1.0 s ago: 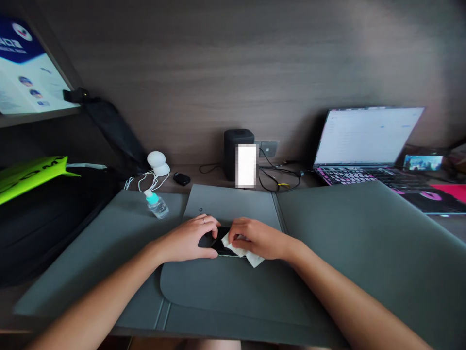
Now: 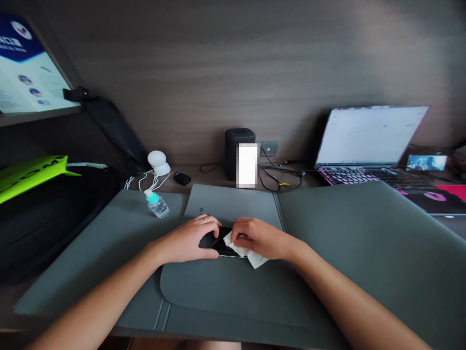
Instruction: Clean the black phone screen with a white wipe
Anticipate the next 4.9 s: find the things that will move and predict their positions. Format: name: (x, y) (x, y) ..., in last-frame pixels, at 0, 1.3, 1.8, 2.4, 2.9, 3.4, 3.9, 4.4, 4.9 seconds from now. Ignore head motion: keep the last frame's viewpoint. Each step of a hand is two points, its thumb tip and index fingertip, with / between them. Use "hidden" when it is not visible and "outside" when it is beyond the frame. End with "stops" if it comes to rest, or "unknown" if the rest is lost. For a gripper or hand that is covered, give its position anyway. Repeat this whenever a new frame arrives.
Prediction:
white wipe: (246, 251) (263, 235) (281, 224) stops
clear glass screen protector: hidden (240, 242) (230, 239) (227, 239) (225, 239) (225, 238) (225, 237) (237, 235) (242, 218)
left hand: (215, 253)/(217, 241) (215, 252)/(216, 241) (217, 256)/(220, 230) (212, 254)/(219, 225) (211, 253)/(220, 224) (213, 255)/(221, 225) (214, 251)/(223, 223) (220, 241)/(225, 219) (218, 235)/(223, 209)
right hand: (238, 242)/(236, 248) (254, 222)/(255, 229) (220, 259)/(219, 228) (219, 261)/(218, 228) (214, 261)/(215, 227) (212, 268)/(215, 228) (213, 264)/(215, 229) (226, 246)/(219, 235) (238, 212)/(239, 212)

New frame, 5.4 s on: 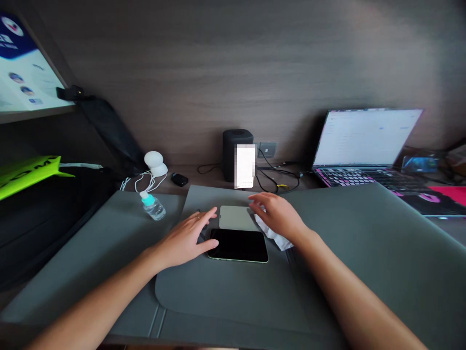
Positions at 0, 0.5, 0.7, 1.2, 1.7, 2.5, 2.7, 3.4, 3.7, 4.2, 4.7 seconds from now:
white wipe: (275, 233) (277, 231) (278, 230) (260, 229) (225, 243) (225, 249) (222, 248) (225, 246) (232, 245) (236, 245) (243, 247)
left hand: (214, 239)/(218, 209) (217, 247)/(222, 225) (217, 251)/(223, 225) (216, 256)/(225, 226) (217, 246)/(225, 222) (213, 251)/(220, 248) (211, 247)/(219, 245) (215, 247)/(222, 241) stops
right hand: (252, 204)/(249, 200) (272, 222)/(273, 221) (278, 220)/(275, 223) (265, 223)/(259, 225) (229, 245)/(220, 245) (231, 250)/(222, 248) (229, 251)/(220, 247) (229, 246)/(220, 246) (235, 245)/(231, 251) (243, 243)/(235, 251) (247, 243)/(241, 253)

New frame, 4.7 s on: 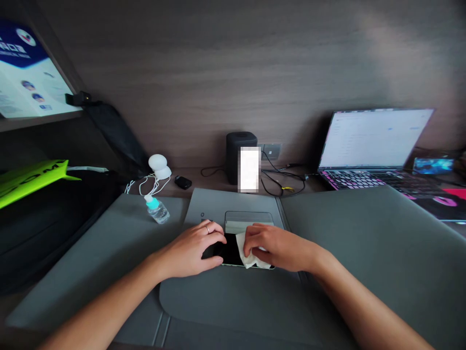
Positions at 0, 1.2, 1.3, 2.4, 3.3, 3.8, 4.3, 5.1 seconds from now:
white wipe: (249, 254) (253, 253) (258, 262) (249, 265) (247, 260) (246, 259) (240, 256) (225, 258)
right hand: (253, 250)/(247, 260) (251, 248)/(244, 255) (251, 253)/(246, 261) (249, 255)/(246, 265) (247, 250)/(244, 260) (240, 252)/(236, 260) (238, 255)/(233, 262) (227, 256)/(223, 261)

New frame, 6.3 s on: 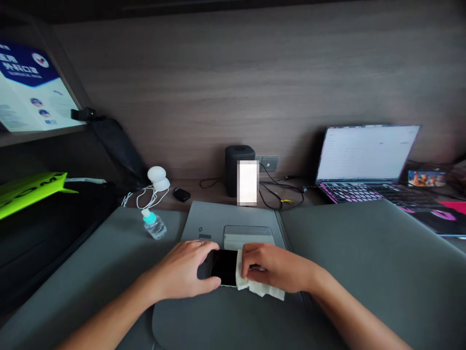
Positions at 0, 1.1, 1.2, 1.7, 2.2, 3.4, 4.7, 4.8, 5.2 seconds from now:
white wipe: (253, 280) (245, 288) (245, 281) (252, 286) (234, 285) (243, 282) (231, 280) (235, 280) (229, 283)
left hand: (214, 279)/(219, 252) (214, 286)/(218, 251) (214, 285)/(218, 251) (213, 286)/(218, 251) (213, 288)/(217, 256) (214, 289)/(216, 258) stops
right hand: (249, 274)/(246, 284) (243, 277)/(238, 285) (243, 272)/(238, 280) (242, 276)/(238, 284) (235, 274)/(230, 281) (238, 274)/(233, 281) (230, 271)/(227, 278) (229, 271)/(227, 278) (226, 273)/(225, 281)

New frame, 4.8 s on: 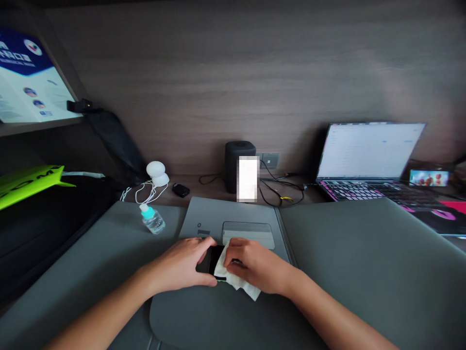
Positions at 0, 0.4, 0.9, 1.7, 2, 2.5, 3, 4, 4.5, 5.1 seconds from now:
white wipe: (233, 275) (228, 278) (212, 264) (240, 277) (246, 282) (254, 292) (242, 292) (245, 294) (245, 279) (244, 285)
right hand: (228, 267)/(226, 273) (224, 268)/(223, 276) (219, 272)/(211, 272) (233, 267)/(234, 274) (239, 268)/(237, 273) (240, 275)/(238, 280) (237, 277)/(234, 281) (237, 275)/(236, 282) (235, 265)/(235, 272) (235, 275)/(231, 280)

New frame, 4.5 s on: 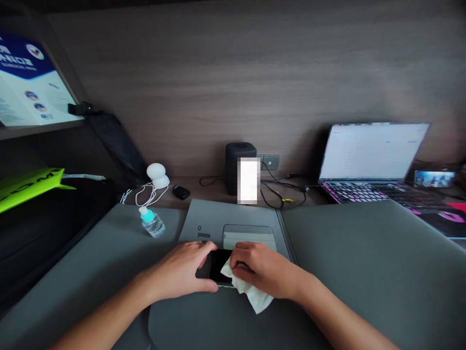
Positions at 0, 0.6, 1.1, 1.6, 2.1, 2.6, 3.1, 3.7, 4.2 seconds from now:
white wipe: (247, 287) (245, 293) (229, 282) (223, 253) (199, 219) stops
clear glass screen protector: (249, 235) (249, 235) (249, 235) (249, 235) (247, 239) (237, 242) (238, 248) (232, 268) (236, 269)
left hand: (214, 288)/(216, 257) (220, 284)/(218, 254) (220, 270)/(223, 257) (209, 254)/(214, 256) (195, 225)/(200, 209) (205, 232)/(214, 223) (221, 267)/(225, 244) (219, 291)/(231, 252) (219, 290)/(231, 255)
right hand: (236, 270)/(236, 277) (236, 281)/(232, 286) (237, 280)/(223, 284) (255, 228)/(250, 218) (256, 244)/(250, 222) (248, 246)/(240, 246) (244, 258)/(228, 249) (246, 300)/(229, 253) (253, 298)/(233, 257)

